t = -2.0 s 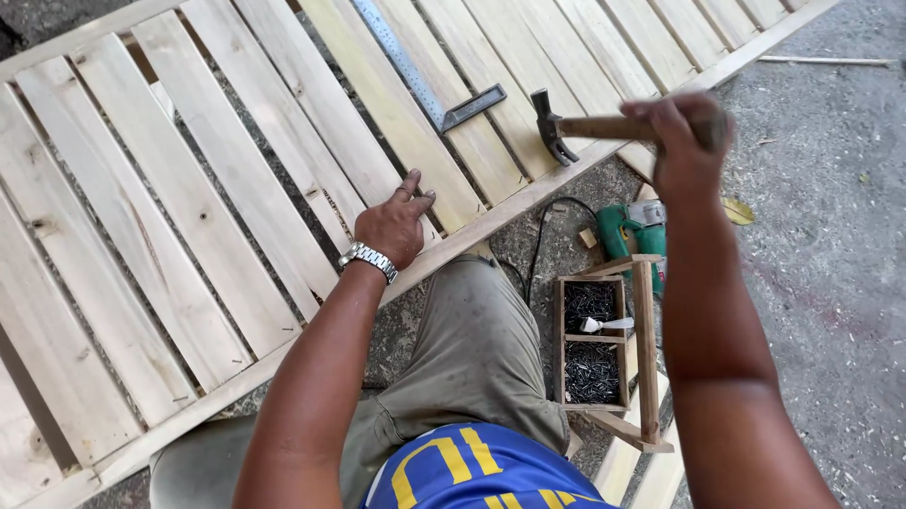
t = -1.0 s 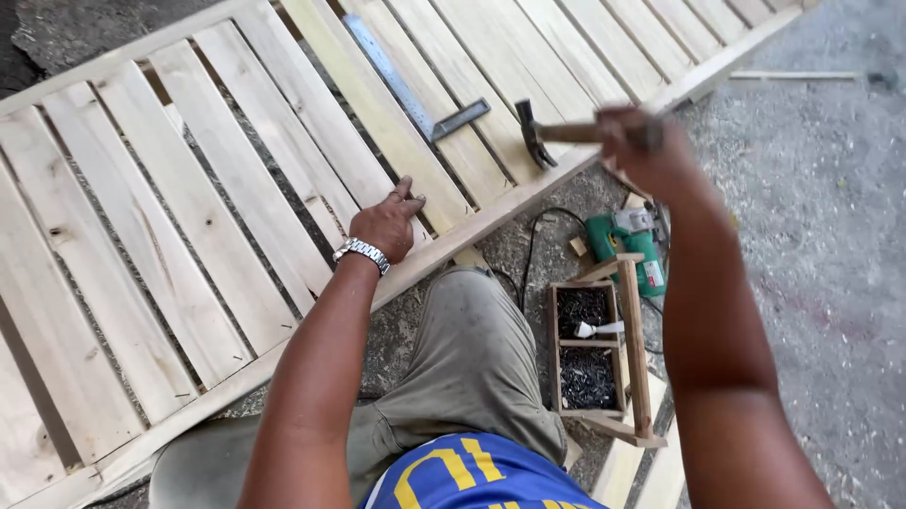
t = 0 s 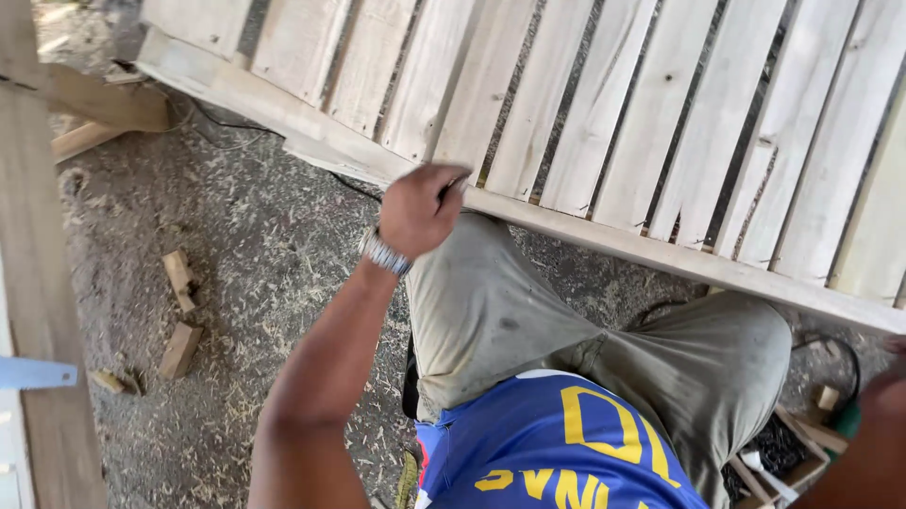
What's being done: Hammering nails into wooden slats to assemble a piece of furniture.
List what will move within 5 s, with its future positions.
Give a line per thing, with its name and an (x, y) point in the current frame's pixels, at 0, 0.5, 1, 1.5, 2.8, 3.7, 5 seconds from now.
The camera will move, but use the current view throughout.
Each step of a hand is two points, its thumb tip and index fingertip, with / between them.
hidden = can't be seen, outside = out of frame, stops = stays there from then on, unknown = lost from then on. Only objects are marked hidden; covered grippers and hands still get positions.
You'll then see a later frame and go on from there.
claw hammer with wooden handle: (830, 317) (662, 246) (585, 236) (602, 242) (578, 248) (646, 252) (714, 293)
left hand: (460, 187)/(471, 172) (568, 140)/(568, 112) (560, 129)/(562, 111) (560, 130)/(572, 115) (554, 134)/(552, 130) (613, 136)/(627, 116) (611, 136)/(624, 120)
right hand: (890, 344)/(879, 338) (641, 280)/(675, 238) (568, 267)/(602, 226) (580, 291)/(614, 238) (577, 291)/(595, 248) (626, 281)/(659, 244) (659, 316)/(669, 301)

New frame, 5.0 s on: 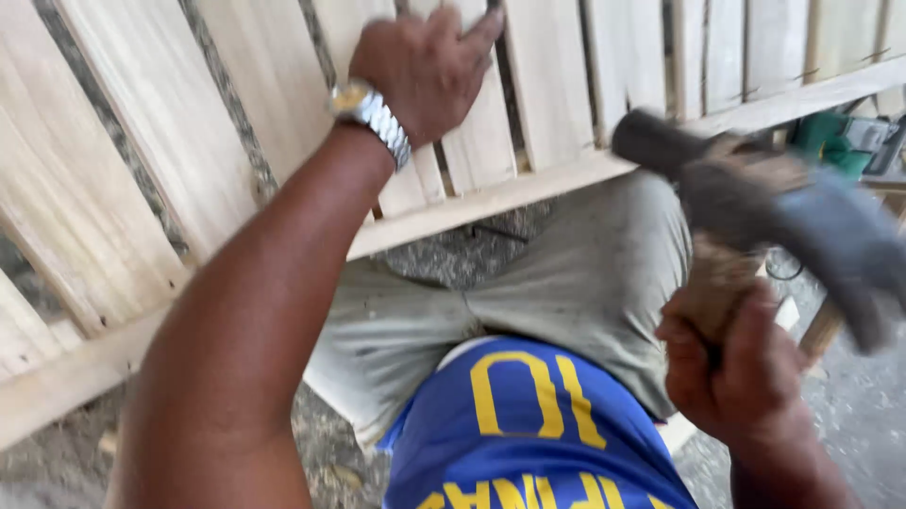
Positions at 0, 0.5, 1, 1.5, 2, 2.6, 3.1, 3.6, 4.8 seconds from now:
claw hammer with wooden handle: (729, 262) (679, 219) (659, 190) (719, 199) (806, 252) (733, 192) (702, 173) (767, 182) (762, 164)
left hand: (486, 52)/(491, 15) (512, 44)/(515, 11) (550, 31)/outside (548, 34)/outside (550, 28)/outside (609, 23)/outside (610, 29)/(609, 5) (604, 30)/(600, 8) (661, 36)/(645, 26)
right hand: (668, 314)/(676, 300) (670, 282)/(698, 194) (657, 244)/(673, 170) (699, 280)/(743, 214) (731, 308)/(737, 294) (728, 235)/(764, 161) (704, 225)/(727, 154) (750, 259)/(782, 219) (760, 222)/(782, 158)

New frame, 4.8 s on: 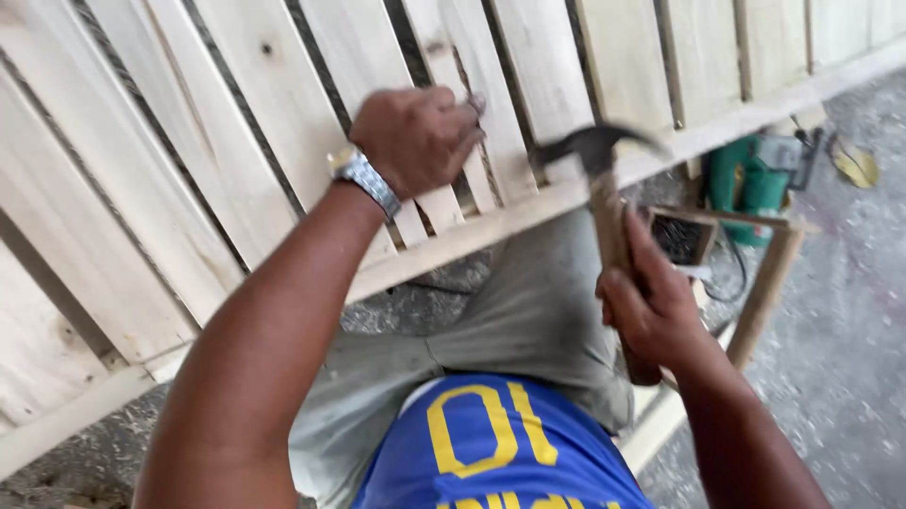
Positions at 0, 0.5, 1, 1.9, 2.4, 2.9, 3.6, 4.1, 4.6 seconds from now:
claw hammer with wooden handle: (610, 226) (612, 220) (609, 225) (605, 244) (694, 217) (667, 213) (697, 198) (664, 216) (649, 214)
left hand: (481, 124)/(468, 114) (483, 123)/(475, 108) (482, 126)/(472, 112) (474, 129)/(442, 127) (474, 108)/(433, 123) (525, 110)/(507, 78) (522, 104)/(508, 94) (519, 97)/(503, 93) (521, 97)/(508, 85)
right hand: (616, 284)/(629, 217) (617, 274)/(630, 203) (613, 276)/(625, 208) (607, 328)/(623, 266) (675, 276)/(719, 201) (682, 267)/(689, 189) (672, 258)/(698, 182) (669, 265)/(684, 196) (661, 261)/(672, 192)

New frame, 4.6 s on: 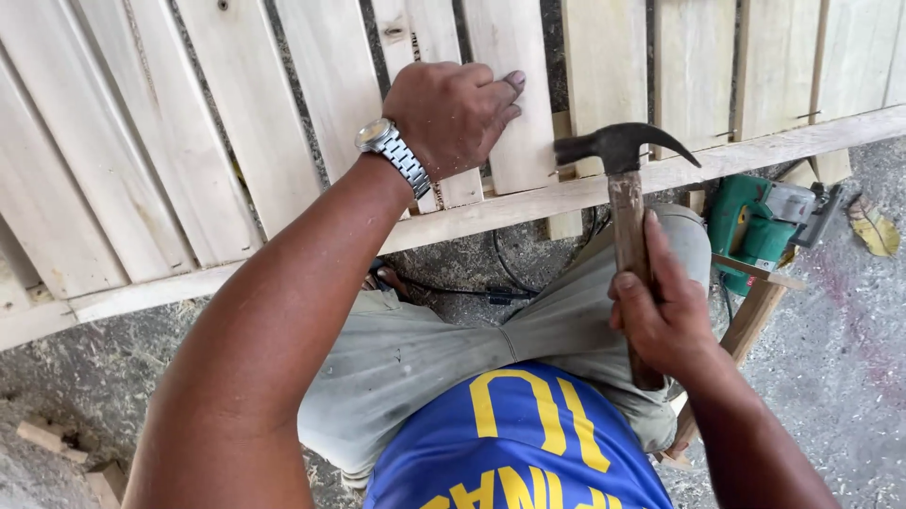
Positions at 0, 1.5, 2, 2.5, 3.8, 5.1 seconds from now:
claw hammer with wooden handle: (628, 233) (633, 245) (737, 235) (707, 216) (736, 216) (832, 199)
left hand: (517, 98)/(507, 85) (491, 78)/(472, 74) (596, 107)/(595, 49) (593, 116)/(581, 70) (580, 125)/(570, 83) (682, 80)/(685, 50)
right hand: (634, 282)/(655, 215) (650, 323)/(666, 253) (723, 282)/(761, 210) (704, 269)/(728, 202) (718, 282)/(760, 213) (813, 250)/(861, 190)

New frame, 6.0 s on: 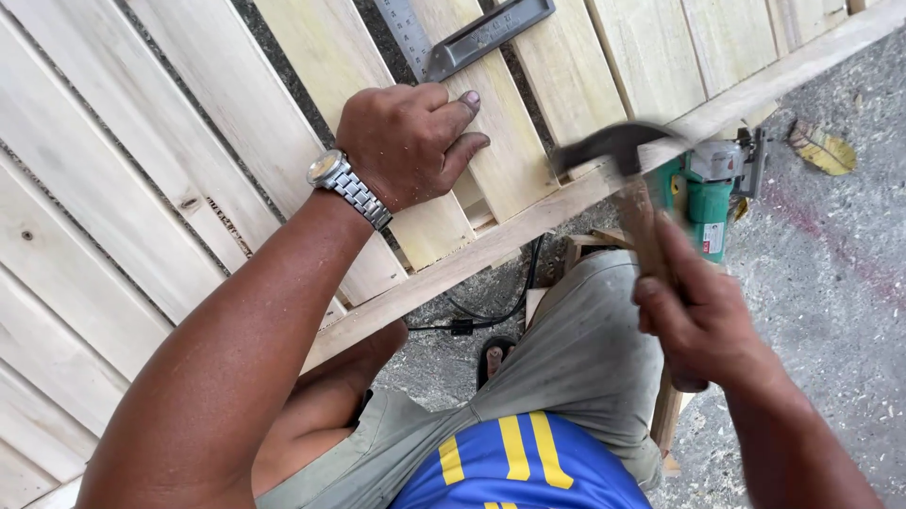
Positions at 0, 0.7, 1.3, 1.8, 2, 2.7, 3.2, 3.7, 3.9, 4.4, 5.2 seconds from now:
claw hammer with wooden handle: (644, 233) (665, 245) (606, 211) (601, 190) (608, 219) (604, 258) (576, 259) (643, 218) (633, 219) (627, 213) (633, 223)
left hand: (474, 126)/(462, 106) (496, 140)/(469, 69) (524, 43)/(512, 67) (526, 45)/(519, 24) (545, 76)/(533, 53) (537, 94)/(515, 67) (562, 218)/(554, 135) (490, 202)/(484, 141) (493, 203)/(479, 140) (486, 197)/(481, 133) (480, 191)/(476, 131)
right hand: (657, 284)/(670, 212) (666, 305)/(650, 207) (724, 407)/(688, 308) (689, 327)/(688, 328) (729, 392)/(717, 371) outside/(670, 341) (555, 291)/(564, 237) (623, 273)/(659, 192) (618, 270)/(655, 190) (619, 273)/(653, 192) (631, 288)/(655, 213)

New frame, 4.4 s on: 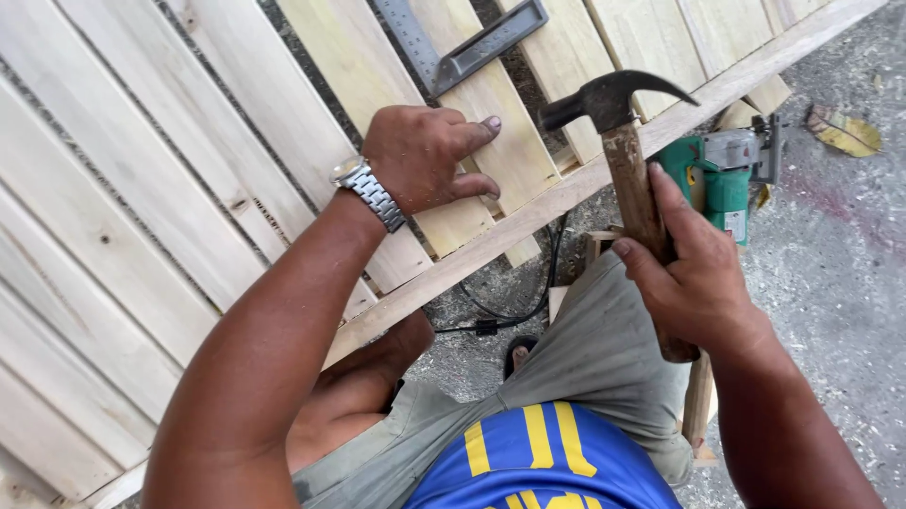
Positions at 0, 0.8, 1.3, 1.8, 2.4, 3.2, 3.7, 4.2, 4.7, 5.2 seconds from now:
claw hammer with wooden handle: (633, 191) (640, 201) (726, 242) (617, 198) (755, 159) (795, 72) (767, 51) (781, 45) (764, 61) (777, 50)
pale wooden slat: (562, 49) (562, 49) (562, 49) (562, 49) (562, 49) outside outside outside outside outside
left hand: (494, 186)/(486, 125) (488, 181)/(481, 124) (484, 179)/(477, 124) (478, 171)/(469, 118) (560, 126)/(581, 73) (567, 94)/(601, 44) (553, 88)/(577, 73) (579, 85)/(601, 75) (524, 130)/(589, 84) (536, 156)/(591, 89)
right hand: (629, 251)/(657, 168) (643, 266)/(661, 189) (700, 294)/(723, 264) (647, 277)/(634, 223) (742, 206)/(770, 132) (781, 79)/(835, 2) (775, 20)/outside (784, 27)/outside (777, 21)/(794, 0) (787, 10)/outside

